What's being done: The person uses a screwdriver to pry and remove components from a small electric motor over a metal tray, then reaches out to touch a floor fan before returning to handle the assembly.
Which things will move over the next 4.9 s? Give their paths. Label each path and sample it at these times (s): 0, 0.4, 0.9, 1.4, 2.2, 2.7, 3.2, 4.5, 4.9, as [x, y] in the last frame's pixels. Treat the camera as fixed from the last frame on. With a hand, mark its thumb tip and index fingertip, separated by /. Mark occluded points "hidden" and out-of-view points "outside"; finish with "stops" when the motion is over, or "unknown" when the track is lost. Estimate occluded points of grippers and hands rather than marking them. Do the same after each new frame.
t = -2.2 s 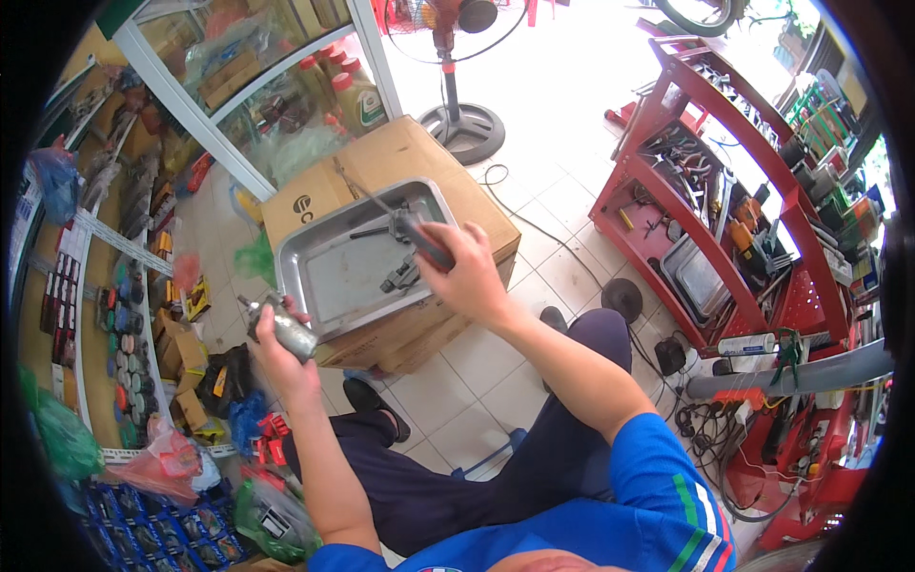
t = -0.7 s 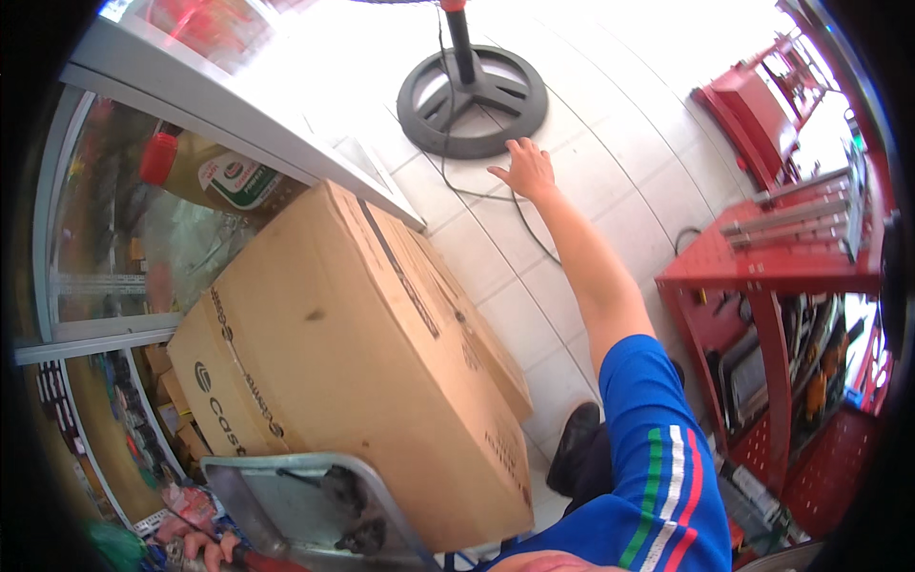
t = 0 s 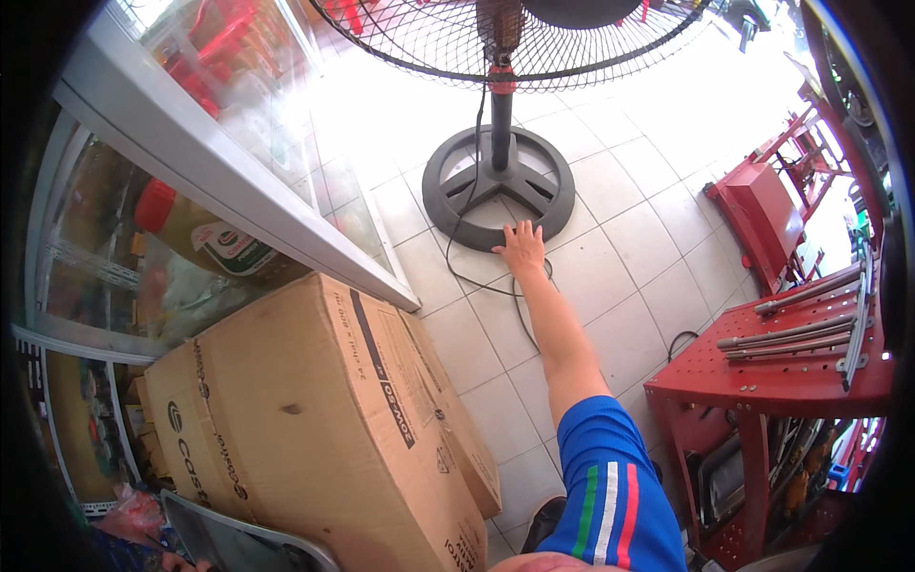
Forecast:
small cylindrical electric motor: hidden hidden hidden outside outside outside [190, 569] outside outside
rectangular steel tray: [246, 541] [251, 538] [258, 543] [278, 536] [272, 558] stops
pedestal fan with round black base: [502, 107] [529, 120] [560, 161] [564, 151] stops
dark chain breaker with long handle: hidden hidden hidden [298, 522] [290, 566] stops
left hand: outside/[147, 546] [142, 569]/[145, 541] [135, 552]/[140, 525] outside/[153, 567] unknown
right hand: [492, 252]/[507, 225] [504, 269]/[522, 244] [516, 301]/[536, 276] [552, 362]/[573, 335] outside outside outside outside outside

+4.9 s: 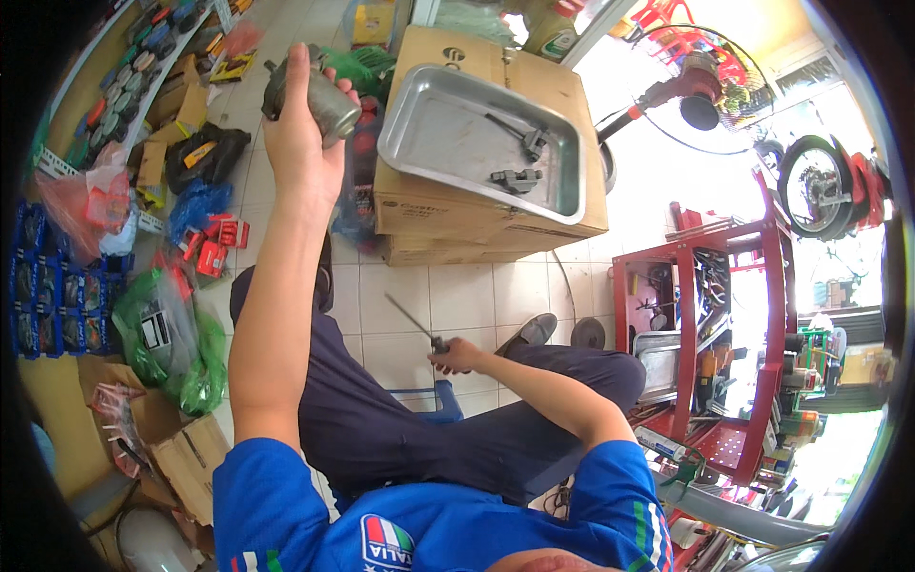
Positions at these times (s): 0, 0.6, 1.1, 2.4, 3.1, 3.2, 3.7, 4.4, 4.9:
small cylindrical electric motor: [317, 103] [311, 113] [416, 99] [465, 135] [484, 149] [481, 145] [467, 146] [465, 155] [468, 154]
screwdriver with red and black handle: [439, 346] [387, 426] [397, 364] [525, 168] [567, 192] [560, 202] [539, 224] [539, 232] [542, 232]
left hand: [298, 52]/[316, 61] [308, 58]/[338, 78] [434, 86]/[433, 75] [460, 160]/[462, 97] [485, 166]/[479, 107] [486, 170]/[489, 113] [484, 155]/[454, 114] stops
right hand: [424, 357]/[436, 366] [376, 433]/[398, 441] [385, 372]/[399, 377] [526, 183]/[534, 170] [554, 208]/[563, 202] [551, 217]/[557, 212] [536, 247]/[547, 232] [541, 256]/[550, 236] [546, 256]/[554, 237]

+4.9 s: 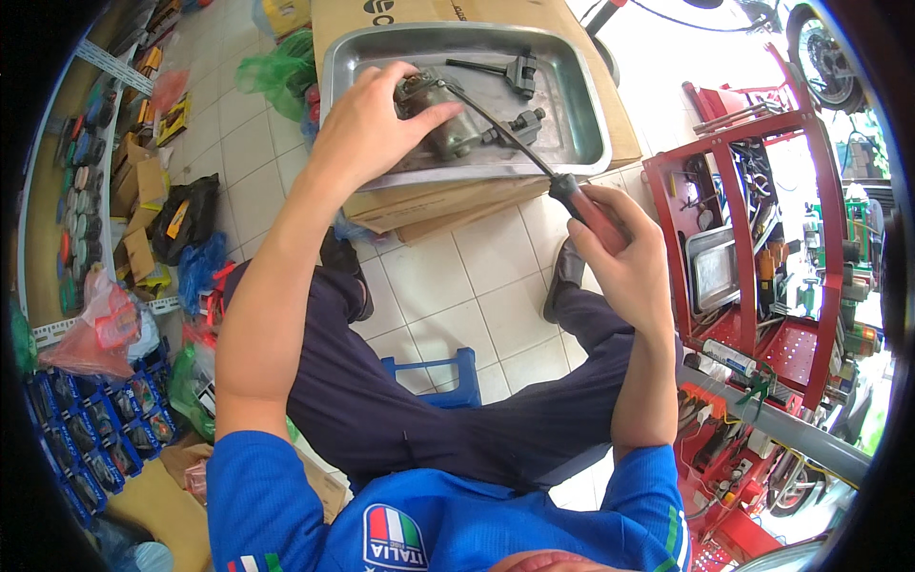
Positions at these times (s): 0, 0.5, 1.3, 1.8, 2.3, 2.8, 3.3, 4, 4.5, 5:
small cylindrical electric motor: [442, 117] [440, 120] [448, 115] [451, 112] [427, 105] stops
screwdriver with red and black handle: [568, 193] [567, 191] [563, 194] [564, 191] [565, 200] [566, 206] [571, 211] [555, 244] [567, 226] [564, 212]
left hand: [456, 112]/[407, 71] [449, 112]/[408, 70] [454, 109]/[414, 70] [450, 105]/[417, 64] [533, 194]/[565, 162] [542, 189]/[555, 168] [546, 218]/[579, 195] [545, 215]/[554, 202] [550, 224]/[571, 196] [546, 215]/[564, 185]
right hand: [580, 227]/[584, 195] [579, 223]/[585, 192] [573, 226]/[578, 193] [567, 212]/[578, 184] [565, 214]/[577, 178] [589, 200]/[592, 217] [560, 222]/[578, 223] [533, 283]/[573, 266] [549, 255]/[575, 217] [560, 242]/[581, 206]

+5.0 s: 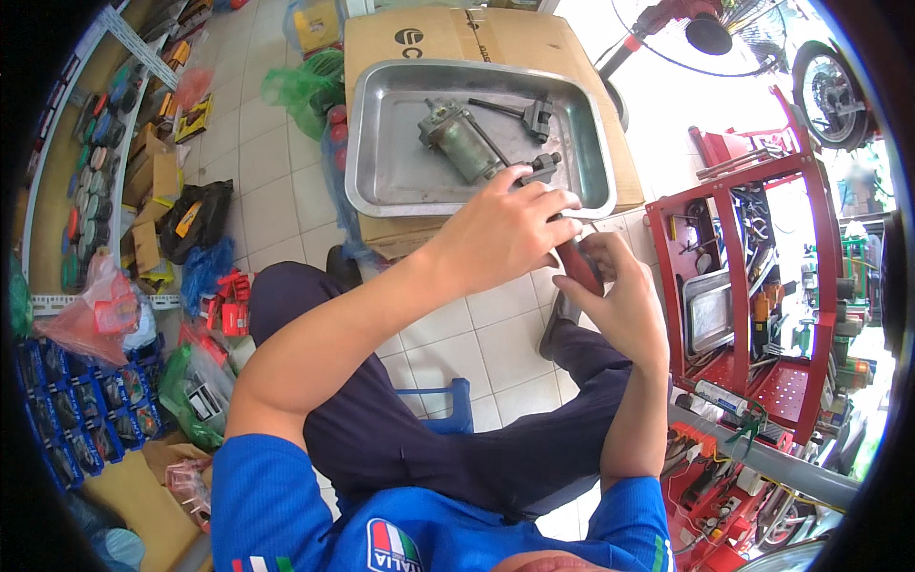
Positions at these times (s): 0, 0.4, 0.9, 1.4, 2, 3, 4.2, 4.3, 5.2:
right hand: [563, 280]/[586, 247] [565, 284]/[593, 243] [573, 276]/[593, 249] [573, 274]/[593, 244] [571, 276]/[592, 237] [575, 270]/[589, 226] [572, 270]/[589, 223] [575, 268]/[594, 220] [581, 257]/[595, 220]

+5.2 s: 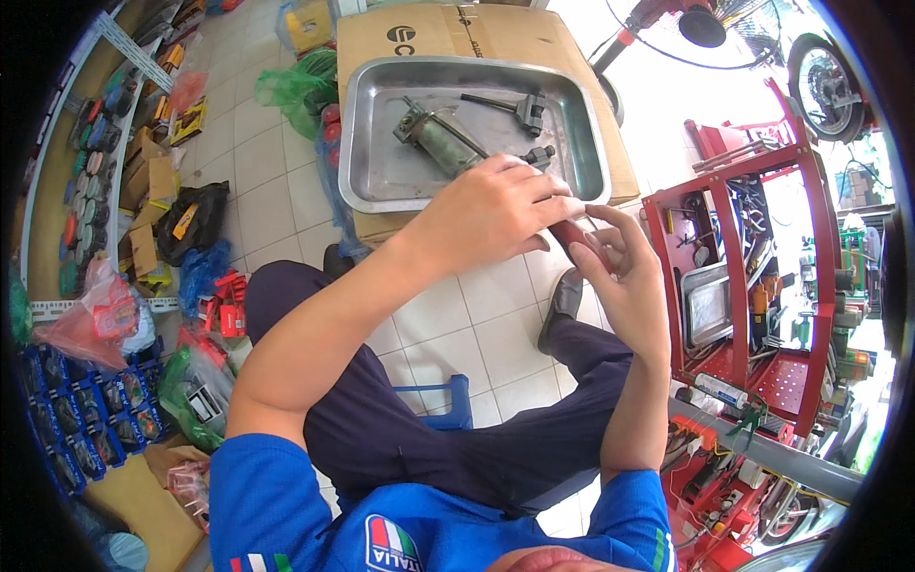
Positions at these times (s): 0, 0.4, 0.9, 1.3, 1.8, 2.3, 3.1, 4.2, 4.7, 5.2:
right hand: [575, 250]/[589, 212] [562, 256]/[588, 207] [554, 263]/[581, 208] [570, 244]/[585, 207] [576, 250]/[594, 207] [573, 252]/[589, 209] [565, 261]/[588, 209] [577, 242]/[579, 216] [570, 255]/[586, 213] [573, 250]/[588, 209]

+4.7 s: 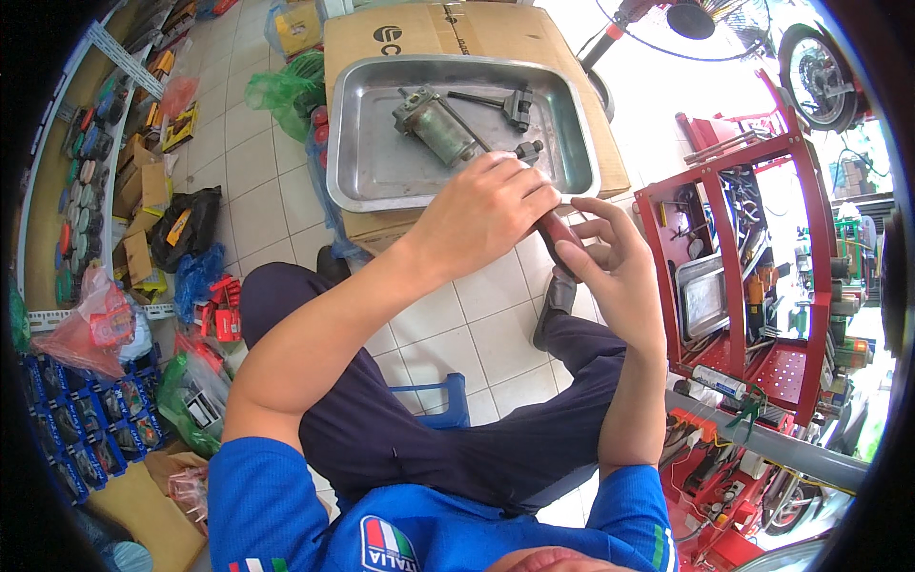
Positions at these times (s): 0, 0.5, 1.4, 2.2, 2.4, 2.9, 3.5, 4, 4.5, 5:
screwdriver with red and black handle: [552, 229] [558, 220] [548, 224] [457, 182] [442, 179] [431, 177] [435, 185] stops
short dark metal chain breaker: [528, 150] [528, 150] [528, 150] [528, 150] [528, 150] [528, 150] [528, 150] [512, 121] [530, 69] [492, 68]
left hand: [530, 224]/[547, 196] [537, 221]/[558, 190] [530, 221]/[549, 199] [427, 187]/[457, 157] [416, 181]/[445, 154] [402, 172]/[435, 146] [524, 144]/[521, 113] [523, 142]/[512, 100] [520, 41]/[521, 39] [488, 26]/[499, 38]
right hand: [560, 249]/[574, 206] [563, 244]/[577, 203] [571, 231]/[573, 207] [550, 187]/[556, 178] [579, 149]/[577, 151] [613, 128]/[609, 132] [620, 131]/[611, 136] [636, 115]/[621, 116] [558, 83]/[555, 89] [527, 51]/[510, 74]

